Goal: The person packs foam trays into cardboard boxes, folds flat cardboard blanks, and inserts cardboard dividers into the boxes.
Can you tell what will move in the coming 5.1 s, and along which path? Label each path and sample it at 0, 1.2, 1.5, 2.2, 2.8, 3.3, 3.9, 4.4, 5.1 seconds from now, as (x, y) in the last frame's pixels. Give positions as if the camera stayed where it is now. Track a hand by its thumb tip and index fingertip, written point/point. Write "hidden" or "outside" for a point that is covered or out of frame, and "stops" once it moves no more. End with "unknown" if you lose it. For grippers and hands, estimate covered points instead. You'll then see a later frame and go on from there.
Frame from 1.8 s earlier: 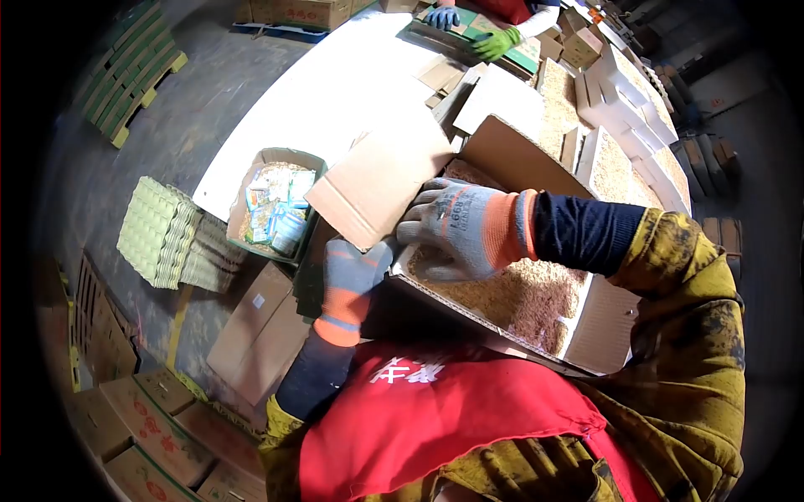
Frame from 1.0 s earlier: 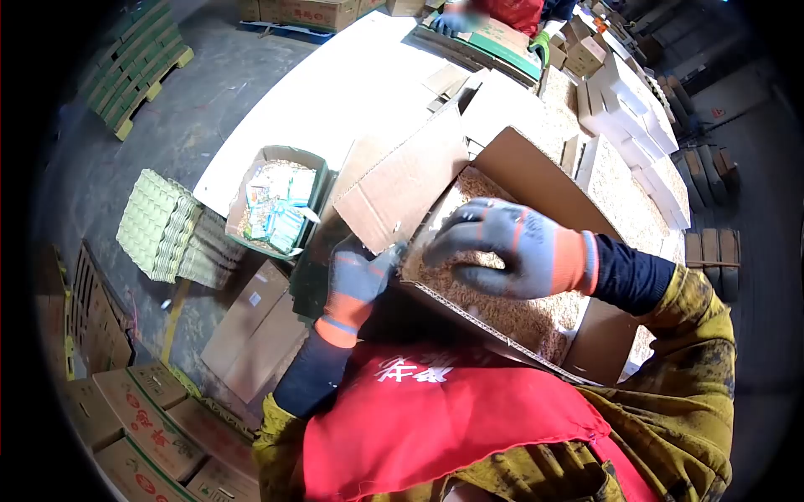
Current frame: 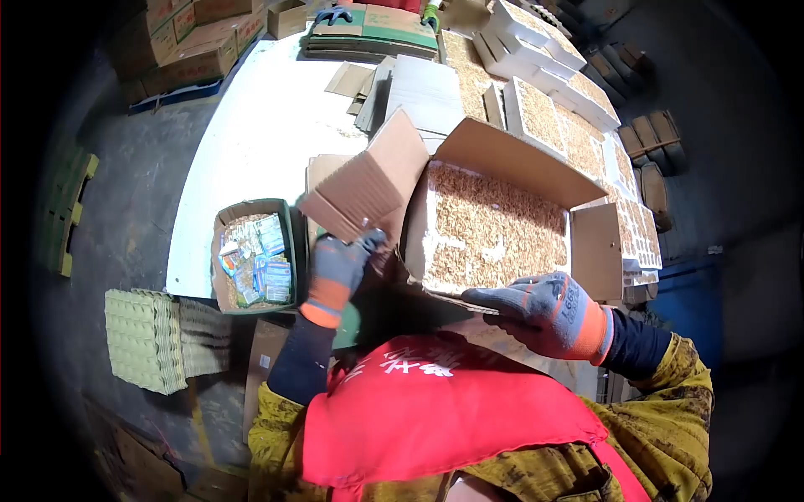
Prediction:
brown and green cardboard box: (484, 226) (445, 213) (450, 208) (440, 215) (439, 220) (446, 236) (457, 235) (462, 238) (484, 249)
white foam tray filled with husks: (495, 236) (495, 236) (495, 236) (495, 236) (463, 221) (464, 260) (466, 249) (491, 231) (543, 235)
left hand: (375, 236)/(369, 229) (353, 221)/(347, 214) (358, 213)/(346, 227) (330, 225)/(321, 238) (321, 60)/(368, 78) (444, 179)/(451, 180) (368, 155)/(418, 156) (350, 175)/(400, 149) (388, 199)/(388, 207)
right hand: (504, 324)/(471, 297) (386, 256)/(378, 248) (389, 243)/(390, 244) (358, 232)/(356, 232) (331, 266)/(352, 256) (341, 292)/(345, 281) (350, 308)/(353, 294) (370, 326)/(383, 303) (503, 359)/(479, 335)

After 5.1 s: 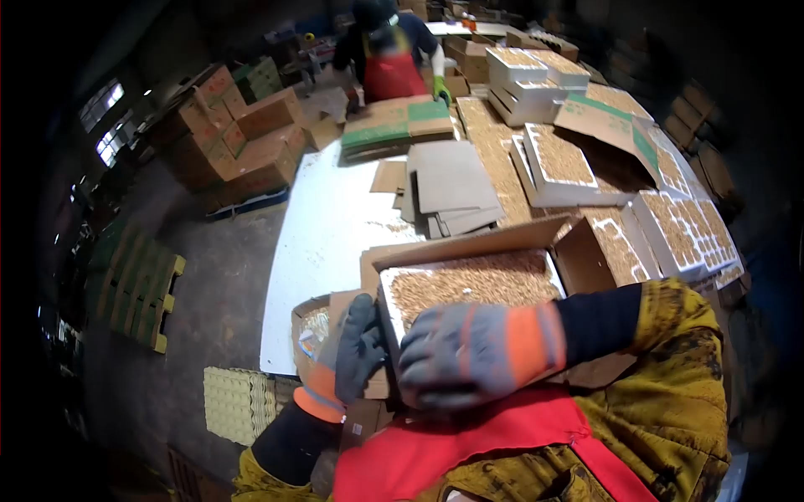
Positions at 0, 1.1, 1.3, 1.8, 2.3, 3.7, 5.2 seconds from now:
brown and green cardboard box: (484, 314) (502, 305) (503, 301) (488, 307) (455, 302) (452, 297) (485, 280)
white foam tray filled with husks: (471, 301) (481, 307) (485, 301) (452, 310) (428, 307) (429, 295) (664, 250)
left hand: (358, 298)/(386, 297) (407, 310)/(399, 276) (397, 306)/(397, 270) (360, 311)/(372, 282) (341, 306)/(359, 281) (346, 281)/(369, 267) (463, 231)/(464, 186)
right hand: (434, 404)/(418, 385) (566, 272)/(569, 223) (573, 255)/(574, 211) (567, 243)/(570, 227) (542, 256)/(544, 208) (537, 319)/(520, 248) (697, 292)/(691, 277)

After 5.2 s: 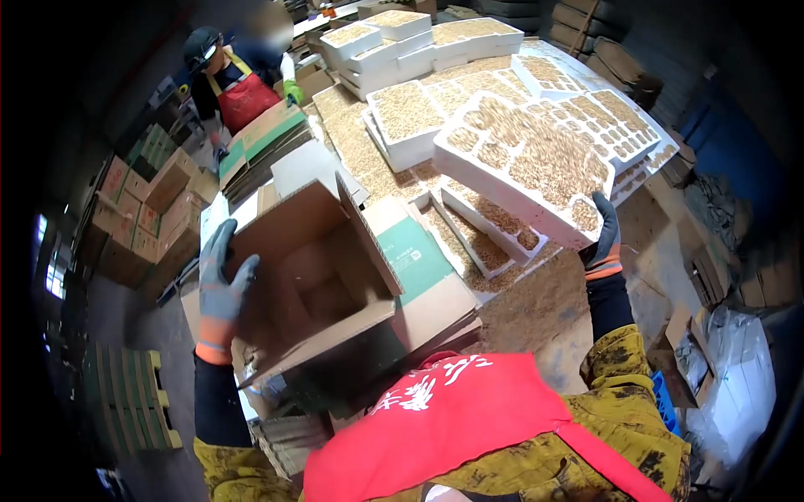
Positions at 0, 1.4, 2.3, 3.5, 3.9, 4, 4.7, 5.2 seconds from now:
brown and green cardboard box: (314, 286) (276, 385) (208, 258) (303, 335) (298, 344) (298, 344) (318, 349) (318, 340)
white foam tray filled with husks: (525, 166) hidden (511, 184) stops
left hand: (250, 262)/(233, 224) (177, 481)/(152, 478) (234, 501)/(223, 481) (301, 415)/(294, 406) (235, 396)/(239, 380) (239, 395)/(238, 381) (254, 406)/(254, 400) (230, 363)/(232, 361)
right hand: (595, 197)/(582, 181) (287, 260)/(286, 273) (307, 133)/(294, 146) (269, 288)/(257, 264) (269, 282)/(260, 260) (270, 279)/(261, 258) (292, 287)/(280, 273) (294, 229)/(297, 198)

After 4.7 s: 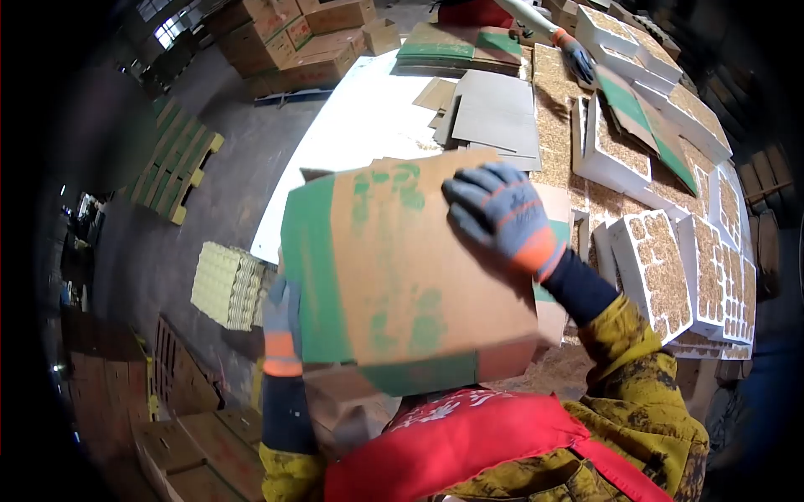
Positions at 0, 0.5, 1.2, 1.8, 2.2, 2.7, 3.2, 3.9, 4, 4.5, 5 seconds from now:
brown and green cardboard box: (404, 270) (406, 260) (395, 261) (399, 247) (365, 287) (377, 286) (376, 293) (387, 279) (391, 275) (366, 262) (369, 276)
left hand: (297, 276)/(300, 267) (302, 211)/(303, 209) (278, 251)/(285, 240) (287, 275)/(255, 269) (310, 351)/(320, 338) (291, 346)/(292, 335) (271, 324)/(283, 311) (236, 294)/(235, 283) (293, 388)/(302, 374) (435, 363)/(445, 336) (444, 385)/(459, 368)
right hand: (459, 211)/(457, 187) (486, 152)/(505, 126) (494, 142)/(482, 94) (518, 175)/(519, 154) (485, 303)/(482, 259) (455, 277)/(481, 205) (470, 260)/(500, 220) (469, 240)/(486, 219) (471, 246)/(486, 214) (481, 250)/(483, 224) (416, 298)/(426, 255)

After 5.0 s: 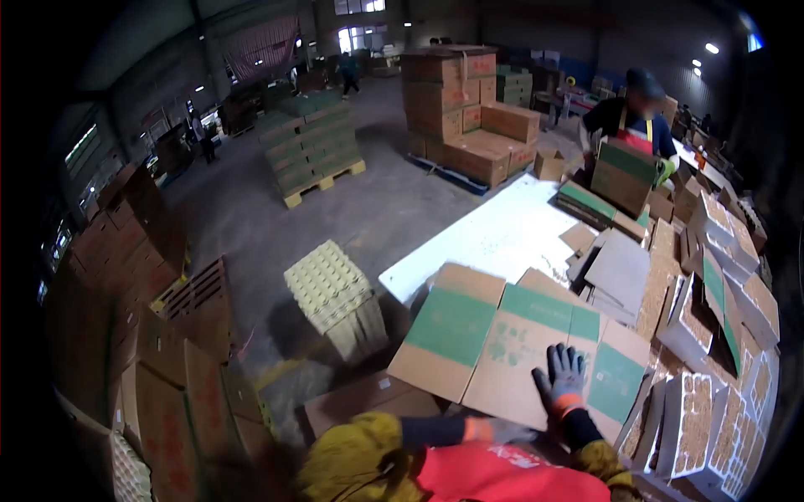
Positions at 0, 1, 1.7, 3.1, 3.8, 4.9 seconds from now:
brown and green cardboard box: (509, 345) (576, 255) (574, 364) hidden hidden hidden
bundle of flat brown and green cardboard blanks: (644, 359) (644, 359) (576, 377) (633, 328) (616, 338) (602, 354)
left hand: (522, 448)/(537, 440) (432, 235)/(437, 222) (491, 309)/(481, 310) (492, 295)/(486, 302) (497, 298)/(491, 306) (479, 290)/(479, 296)
right hand: (537, 374)/(556, 348) (646, 333)/(646, 325) (630, 410)/(638, 405) (633, 404)/(644, 379) (623, 422)/(623, 392) (624, 406)/(649, 390)

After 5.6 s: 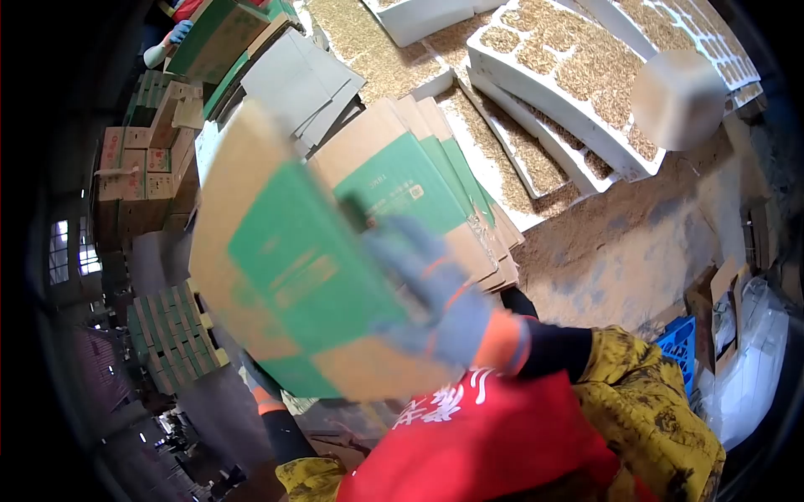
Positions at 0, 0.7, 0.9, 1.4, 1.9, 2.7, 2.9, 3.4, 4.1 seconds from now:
bundle of flat brown and green cardboard blanks: (308, 276) (338, 268) (234, 311) (236, 378) (322, 324) (217, 238) (302, 239) (288, 209) (343, 260)
left hand: (239, 352)/(252, 335) (248, 323)/(269, 310) (226, 366)/(241, 346) (253, 431)/(262, 411) (251, 394)/(264, 377) (207, 348)/(199, 333) (255, 319)/(254, 311) (260, 291)/(251, 277) (254, 306)/(257, 291)
right hand: (379, 330)/(372, 238) (403, 315)/(416, 228) (345, 387)/(307, 317) (325, 433)/(268, 376) (405, 372)/(396, 307) (403, 266)/(399, 151) (444, 224)/(439, 182) (420, 227)/(415, 185) (421, 302)/(457, 252)

